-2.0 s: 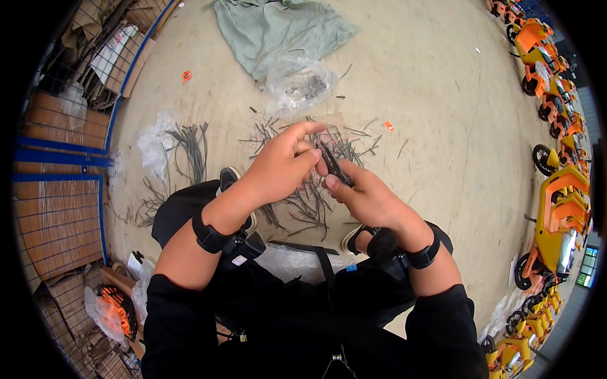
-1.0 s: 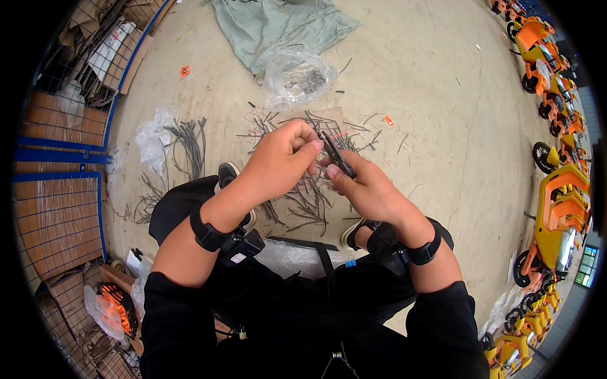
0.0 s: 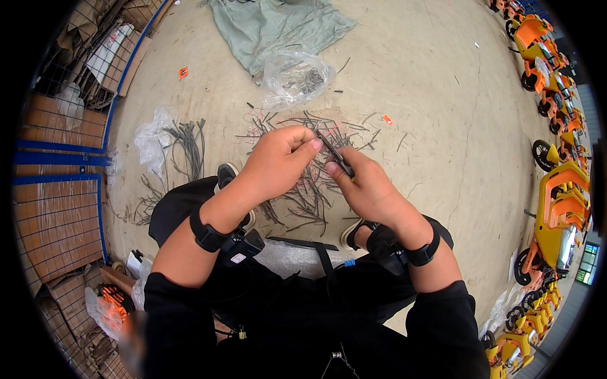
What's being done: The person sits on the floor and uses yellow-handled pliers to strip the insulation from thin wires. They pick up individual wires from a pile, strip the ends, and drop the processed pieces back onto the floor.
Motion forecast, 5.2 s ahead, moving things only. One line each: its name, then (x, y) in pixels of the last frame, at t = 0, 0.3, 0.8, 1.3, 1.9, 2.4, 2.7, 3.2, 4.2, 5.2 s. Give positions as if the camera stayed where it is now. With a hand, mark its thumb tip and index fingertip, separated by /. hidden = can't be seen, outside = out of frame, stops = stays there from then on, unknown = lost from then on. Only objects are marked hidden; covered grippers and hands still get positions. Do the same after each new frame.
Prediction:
yellow-handled wire stripping pliers: (345, 167) (352, 165) (405, 123) (416, 119) (412, 129) (351, 155) (346, 159) (345, 162) (345, 162) (349, 157)
thin red wire: (322, 139) (325, 138) (352, 118) (352, 117) (342, 135) (325, 134) (322, 135) (323, 136) (328, 139) (328, 132)
left hand: (317, 143)/(314, 152) (319, 142)/(321, 151) (309, 146)/(312, 155) (295, 146)/(298, 156) (279, 161)/(279, 166) (322, 144)/(321, 137) (317, 142)/(310, 151) (318, 142)/(314, 150) (327, 141)/(328, 150) (323, 139)/(326, 146)
right hand: (330, 167)/(336, 160) (334, 171)/(336, 172) (388, 120)/(386, 133) (403, 114)/(402, 126) (395, 129)/(394, 137) (337, 160)/(336, 146) (331, 164)/(327, 155) (330, 165)/(331, 152) (335, 164)/(332, 153) (336, 161)/(341, 154)

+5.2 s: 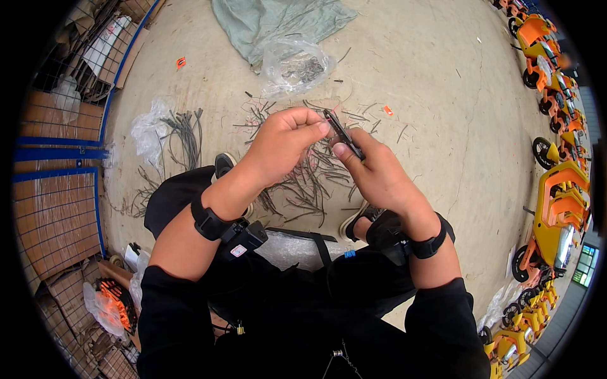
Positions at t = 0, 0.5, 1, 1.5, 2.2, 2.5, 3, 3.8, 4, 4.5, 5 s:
yellow-handled wire stripping pliers: (351, 145) (446, 110) (350, 148) (350, 149) (355, 146) (361, 133) (349, 148) stops
thin red wire: (329, 118) (332, 125) (339, 109) (335, 116) (331, 118) (334, 110) (332, 116) stops
left hand: (324, 125)/(327, 133) (313, 133)/(317, 143) (323, 121)/(328, 129) (325, 126)/(328, 135) (323, 126)/(327, 136) (321, 122)/(324, 132) (325, 122)/(328, 130) (327, 125)/(329, 134) stops
right hand: (337, 148)/(342, 142) (433, 92)/(423, 99) (336, 148)/(324, 144) (336, 149)/(326, 144) (338, 148)/(342, 144) (345, 136)/(351, 136) (335, 147)/(327, 147) (335, 147)/(333, 155) (335, 147)/(335, 156) (335, 146)/(334, 153) (338, 152)/(327, 154)

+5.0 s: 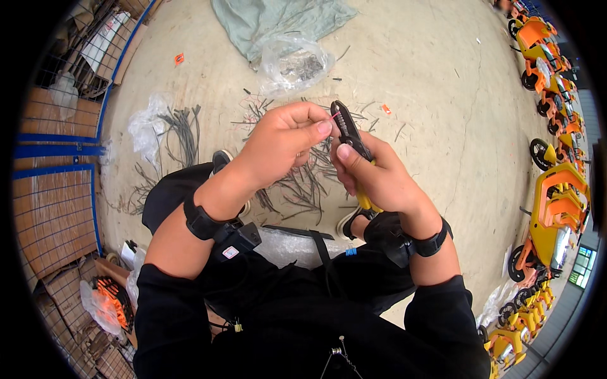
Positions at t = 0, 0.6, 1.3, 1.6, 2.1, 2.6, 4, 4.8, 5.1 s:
yellow-handled wire stripping pliers: (353, 146) (359, 146) (372, 123) (386, 117) (396, 125) (350, 146) (369, 128) (354, 135) (333, 150)
thin red wire: (334, 117) (336, 115) (336, 107) (343, 104) (326, 110) (332, 117) (337, 112) (316, 107) (295, 102)
left hand: (326, 123)/(332, 132) (324, 121)/(332, 131) (320, 119)/(326, 130) (323, 118)/(330, 130) (310, 116)/(314, 123) (328, 122)/(331, 132) (323, 123)/(327, 131) (304, 76)/(323, 86) (275, 48)/(292, 50)
right hand: (338, 149)/(327, 151) (348, 146)/(342, 162) (355, 125)/(360, 128) (371, 118)/(376, 123) (393, 114)/(380, 112) (338, 147)/(328, 141) (355, 132)/(356, 131) (338, 131)/(334, 128) (315, 163)/(312, 153)

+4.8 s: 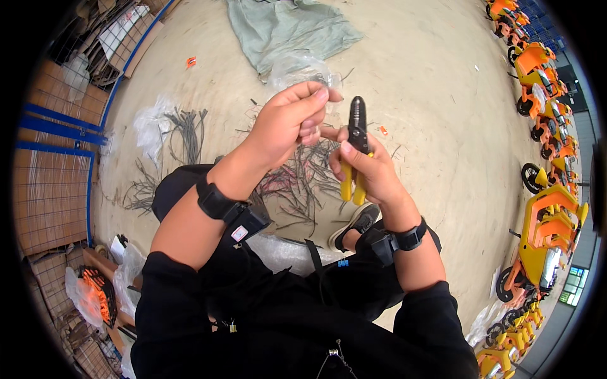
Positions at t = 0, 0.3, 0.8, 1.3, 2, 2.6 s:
yellow-handled wire stripping pliers: (358, 146) (339, 158) (364, 155) (381, 156) (434, 146) (387, 142)
thin red wire: (328, 118) (311, 113) (270, 100) (262, 102) (304, 91) (351, 146)
left hand: (322, 90)/(336, 101) (298, 63)/(312, 67) (158, 41)/(168, 37) (137, 58)/(146, 53) (143, 61)/(147, 62) (324, 147)/(323, 153)
right hand: (344, 141)/(341, 139) (322, 167)/(320, 159) (351, 154)/(348, 156) (367, 152)/(366, 158) (424, 139)/(422, 142) (373, 140)/(372, 145)

